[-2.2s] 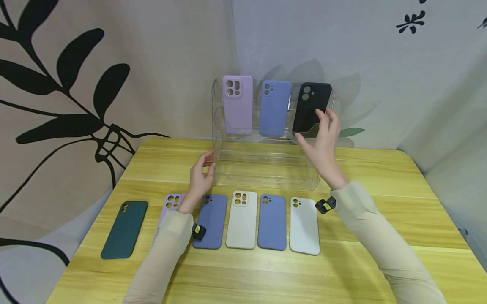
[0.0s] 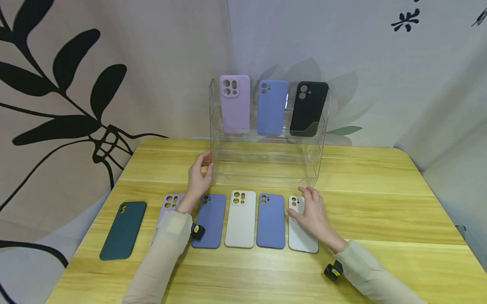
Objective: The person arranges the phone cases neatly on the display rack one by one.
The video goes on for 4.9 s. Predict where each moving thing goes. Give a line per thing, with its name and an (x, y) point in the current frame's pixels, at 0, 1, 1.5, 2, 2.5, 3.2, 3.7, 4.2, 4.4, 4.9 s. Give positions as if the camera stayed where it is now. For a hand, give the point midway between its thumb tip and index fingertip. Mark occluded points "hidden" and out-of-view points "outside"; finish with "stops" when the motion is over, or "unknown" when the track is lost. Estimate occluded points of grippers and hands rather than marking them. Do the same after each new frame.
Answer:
white phone case: (303, 225) (303, 226) (306, 226) (306, 224) (304, 211) (288, 184) (269, 158) (249, 136) (244, 129) (239, 129)
right hand: (289, 199) (286, 204) (288, 207) (287, 203) (287, 191) (273, 165) (255, 139) (239, 118) (237, 112) (231, 114)

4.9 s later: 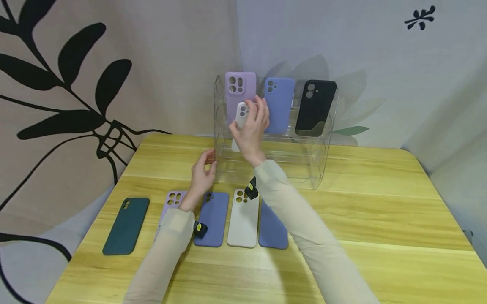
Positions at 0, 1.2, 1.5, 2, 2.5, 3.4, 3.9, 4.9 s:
white phone case: (244, 127) (237, 133) stops
right hand: (236, 112) (226, 117) (224, 118) (230, 118) (253, 122) (313, 133) (324, 145) (324, 146)

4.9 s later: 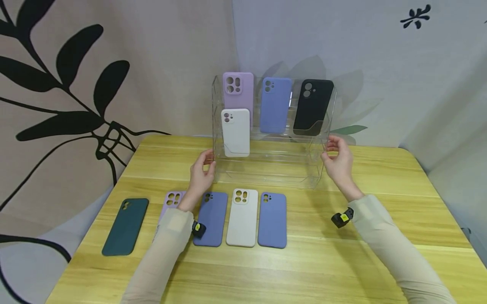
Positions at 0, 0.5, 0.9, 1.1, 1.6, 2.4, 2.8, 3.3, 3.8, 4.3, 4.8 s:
dark green phone case: (126, 226) (126, 226) (126, 226) (126, 226) (126, 226) (129, 226) (134, 218) (157, 200) (186, 184) (216, 168) (253, 140)
left hand: (210, 156) (190, 164) (155, 179) (145, 185) (137, 198) (136, 202) (140, 194) (162, 176) (192, 160) (222, 144) (255, 115)

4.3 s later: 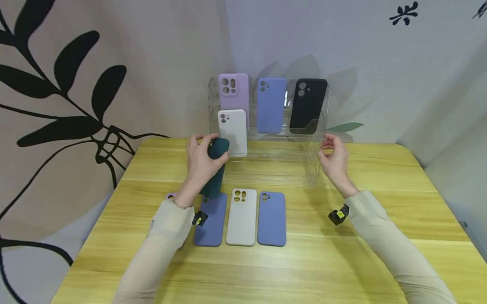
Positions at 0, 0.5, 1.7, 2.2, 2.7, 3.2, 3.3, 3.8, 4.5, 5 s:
dark green phone case: (213, 168) (248, 139) (268, 128) (268, 133) stops
left hand: (219, 144) (250, 115) (271, 109) (270, 115) (271, 115) (267, 111) (263, 111) (238, 133) (195, 164) (181, 181)

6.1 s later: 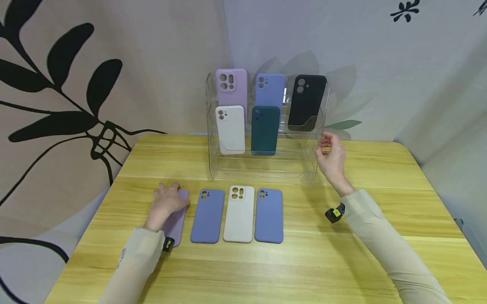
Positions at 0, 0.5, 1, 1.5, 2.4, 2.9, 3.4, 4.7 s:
lilac phone case: (172, 218) (173, 215) (181, 201) (201, 188) (239, 166) (265, 151) (291, 126) (302, 128)
left hand: (179, 194) (180, 189) (188, 177) (208, 165) (246, 146) (273, 130) (298, 103) (309, 108)

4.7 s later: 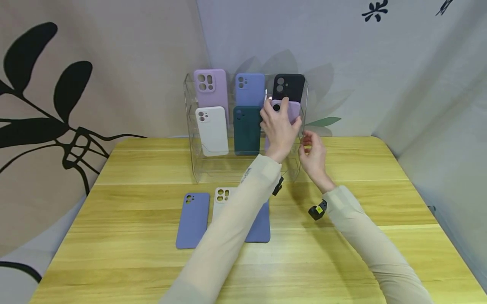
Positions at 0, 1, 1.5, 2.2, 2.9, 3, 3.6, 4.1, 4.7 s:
left hand: (289, 106) (286, 112) (283, 110) (258, 120) (216, 156) (210, 163) (201, 186) (202, 199) (201, 201)

